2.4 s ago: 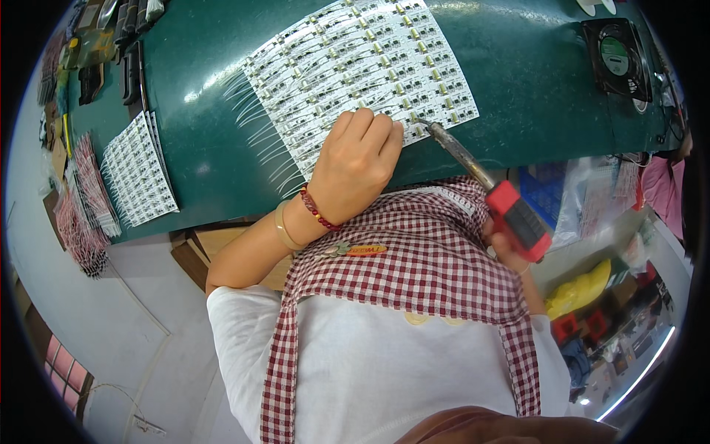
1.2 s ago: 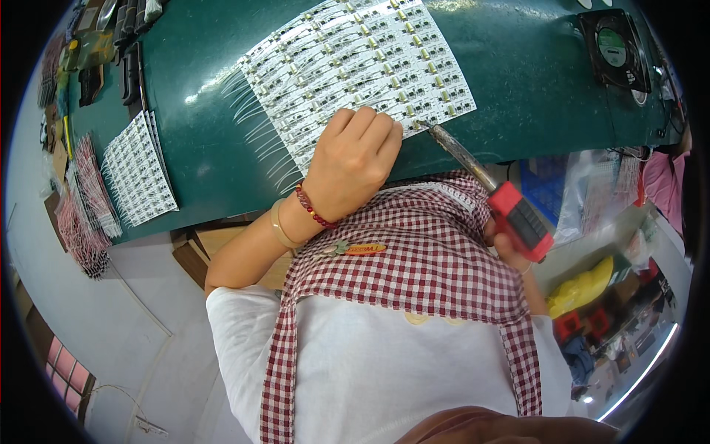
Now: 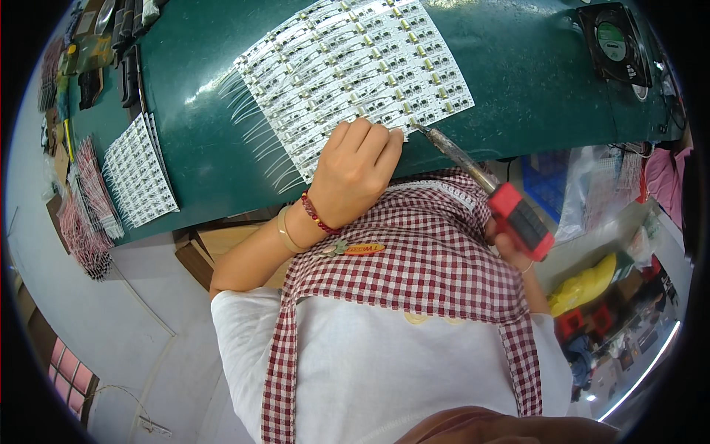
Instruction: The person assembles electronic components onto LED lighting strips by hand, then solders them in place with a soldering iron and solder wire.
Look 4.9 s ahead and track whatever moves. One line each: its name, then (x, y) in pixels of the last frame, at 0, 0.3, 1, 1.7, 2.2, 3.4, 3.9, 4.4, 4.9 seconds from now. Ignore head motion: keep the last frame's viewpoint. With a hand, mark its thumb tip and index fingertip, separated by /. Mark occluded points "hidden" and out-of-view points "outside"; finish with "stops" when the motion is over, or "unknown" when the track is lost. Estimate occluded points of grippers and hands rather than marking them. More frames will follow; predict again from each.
red and black soldering gun: (511, 210) (506, 210) (546, 107) (569, 112) (533, 42) (495, 79) (507, 87) (524, 86) (511, 102)
white LED circuit panel with wires: (348, 83) (348, 83) (339, 80) (300, 80) stops
left hand: (386, 149)/(400, 131) (385, 151)/(402, 134) (380, 151)/(391, 140) (314, 103)/(321, 94) (326, 15)/(328, 9) unknown
right hand: (488, 234)/(489, 226) (484, 231)/(487, 223) (544, 132)/(505, 102) (571, 153)/(526, 106) (544, 84)/(506, 57) (471, 129)/(478, 119) (479, 134)/(486, 137) (493, 135)/(493, 143) (486, 148)/(489, 157)

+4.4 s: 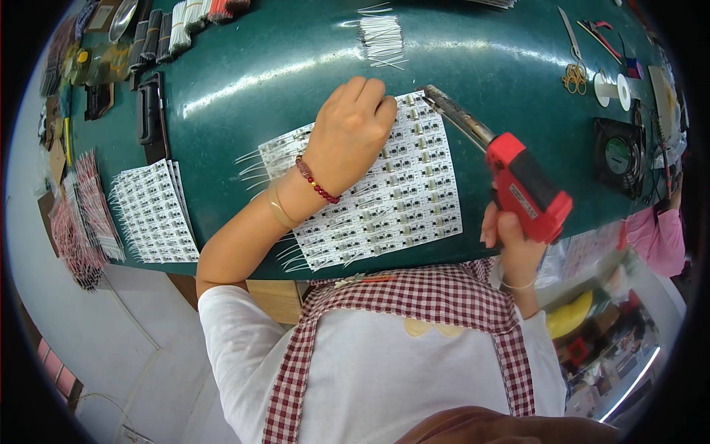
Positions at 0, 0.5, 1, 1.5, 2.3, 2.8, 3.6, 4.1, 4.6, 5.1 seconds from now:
red and black soldering gun: (519, 174) (507, 184) (512, 187) (512, 193) (513, 195) (504, 194) (506, 201) (518, 208) (509, 212) (504, 209)
left hand: (379, 119)/(379, 115) (380, 125)/(385, 116) (383, 126)/(385, 119) (385, 131)/(391, 119) (386, 135)/(389, 126) (388, 135)/(394, 125) (389, 139)/(394, 128) (390, 139)/(393, 129) (391, 148)/(400, 133) (392, 145)/(397, 136)
right hand: (491, 214)/(490, 216) (485, 220)/(486, 225) (486, 222)/(486, 205) (493, 231)/(489, 223) (488, 233)/(488, 221) (480, 232)/(483, 221) (480, 238)/(482, 230) (496, 245)/(495, 207) (490, 247)/(486, 220) (485, 242)/(481, 245)

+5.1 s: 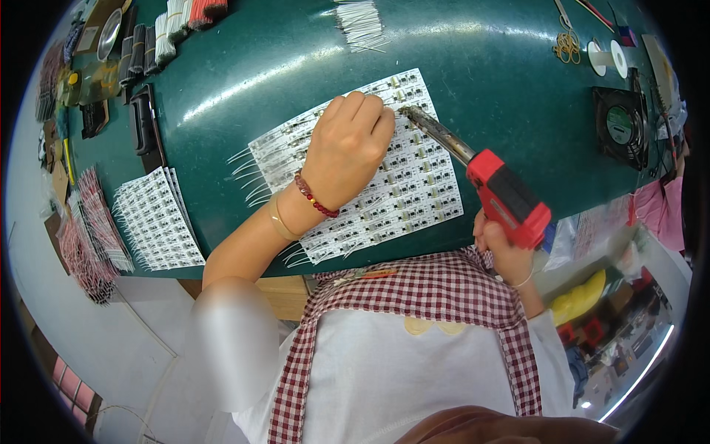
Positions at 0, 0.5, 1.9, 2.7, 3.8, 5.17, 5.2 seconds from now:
red and black soldering gun: (499, 188) (512, 196) (497, 202) (497, 196) (519, 202) (505, 208) (503, 208)
right hand: (482, 222)/(480, 226) (495, 235)/(484, 212) (471, 238)/(472, 226) (471, 231)/(473, 222) (502, 240)/(491, 200) (480, 242)/(474, 233) (478, 242)/(474, 232)

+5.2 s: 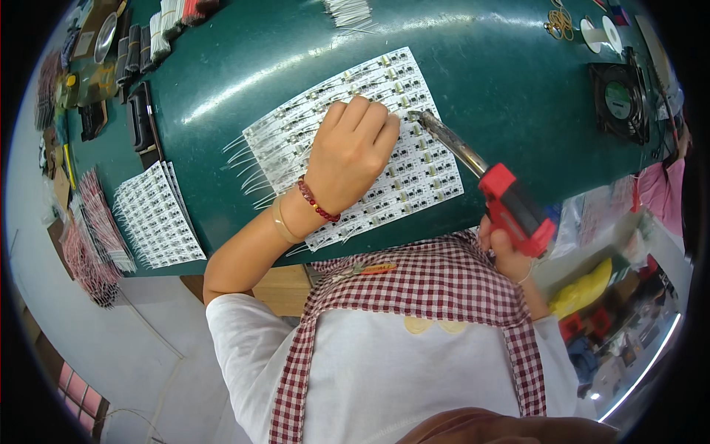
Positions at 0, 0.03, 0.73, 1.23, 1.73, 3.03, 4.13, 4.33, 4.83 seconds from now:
red and black soldering gun: (509, 199) (507, 199) (500, 194) (503, 190) (651, 248) (642, 237) (533, 149) (498, 147) (470, 174)
small bunch of short white wires: hidden hidden hidden hidden hidden (338, 12) (460, 185) (449, 196) (443, 199)
left hand: (381, 135)/(385, 123) (381, 135)/(385, 124) (378, 133)/(391, 119) (376, 129)/(377, 124) (353, 133)/(365, 127) (340, 32)/(341, 29) (445, 184)/(454, 178) (446, 201)/(451, 193) (436, 202)/(441, 194)
right hand: (484, 233)/(478, 225) (482, 234)/(478, 224) (472, 229)/(474, 215) (471, 227)/(473, 211) (636, 250)/(638, 216) (633, 238)/(630, 213) (502, 190)/(506, 152) (460, 197)/(468, 157) (443, 206)/(460, 187)

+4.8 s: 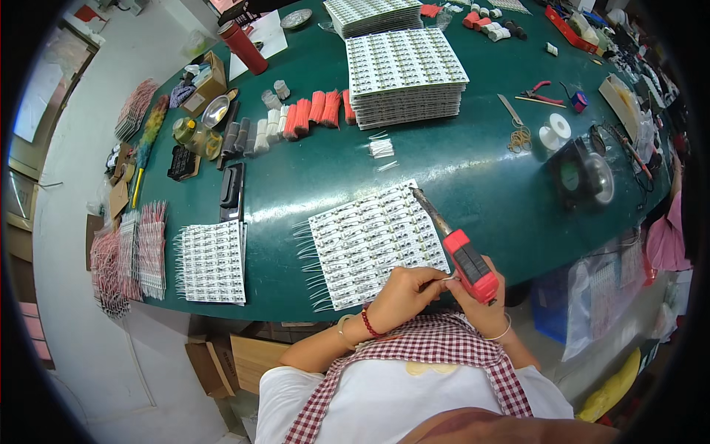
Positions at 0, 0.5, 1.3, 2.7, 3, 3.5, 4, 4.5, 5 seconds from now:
red and black soldering gun: (466, 259) (470, 266) (486, 260) (486, 278) (486, 276) (492, 275) (488, 278) (489, 283) (488, 285)
left hand: (441, 283)/(446, 278) (441, 290)/(442, 283) (438, 288)/(443, 279) (394, 244)/(400, 231) (394, 244)/(403, 230) (394, 243)/(401, 232) (395, 244)/(403, 232) stops
right hand: (447, 285)/(459, 268) (448, 291)/(459, 271) (451, 290)/(456, 282) (466, 304)/(469, 298) (470, 298)/(472, 285) (472, 296)/(473, 284) (473, 299)/(473, 283) (470, 305)/(472, 289) (471, 308)/(472, 293)

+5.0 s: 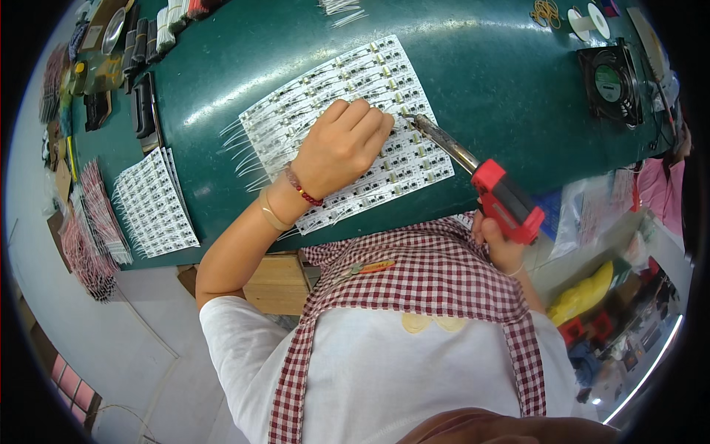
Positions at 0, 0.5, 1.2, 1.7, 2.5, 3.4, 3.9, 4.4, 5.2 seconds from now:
red and black soldering gun: (500, 192) (502, 195) (501, 200) (498, 201) (494, 201) (495, 200) (500, 202) (503, 203) (516, 208)
left hand: (373, 134)/(387, 118) (375, 137)/(386, 120) (379, 147)/(387, 128) (380, 145)/(390, 128) (378, 143)/(390, 129) (379, 142)/(390, 129) (380, 143)/(390, 128) (379, 142)/(394, 128) (360, 147)/(375, 128)
right hand: (481, 222)/(478, 196) (479, 222)/(475, 218) (480, 228)/(476, 220) (477, 229)/(475, 211) (471, 228)/(471, 214) (472, 228)/(473, 218) (473, 230)/(474, 215) (474, 230)/(476, 216) (489, 236)/(490, 200)

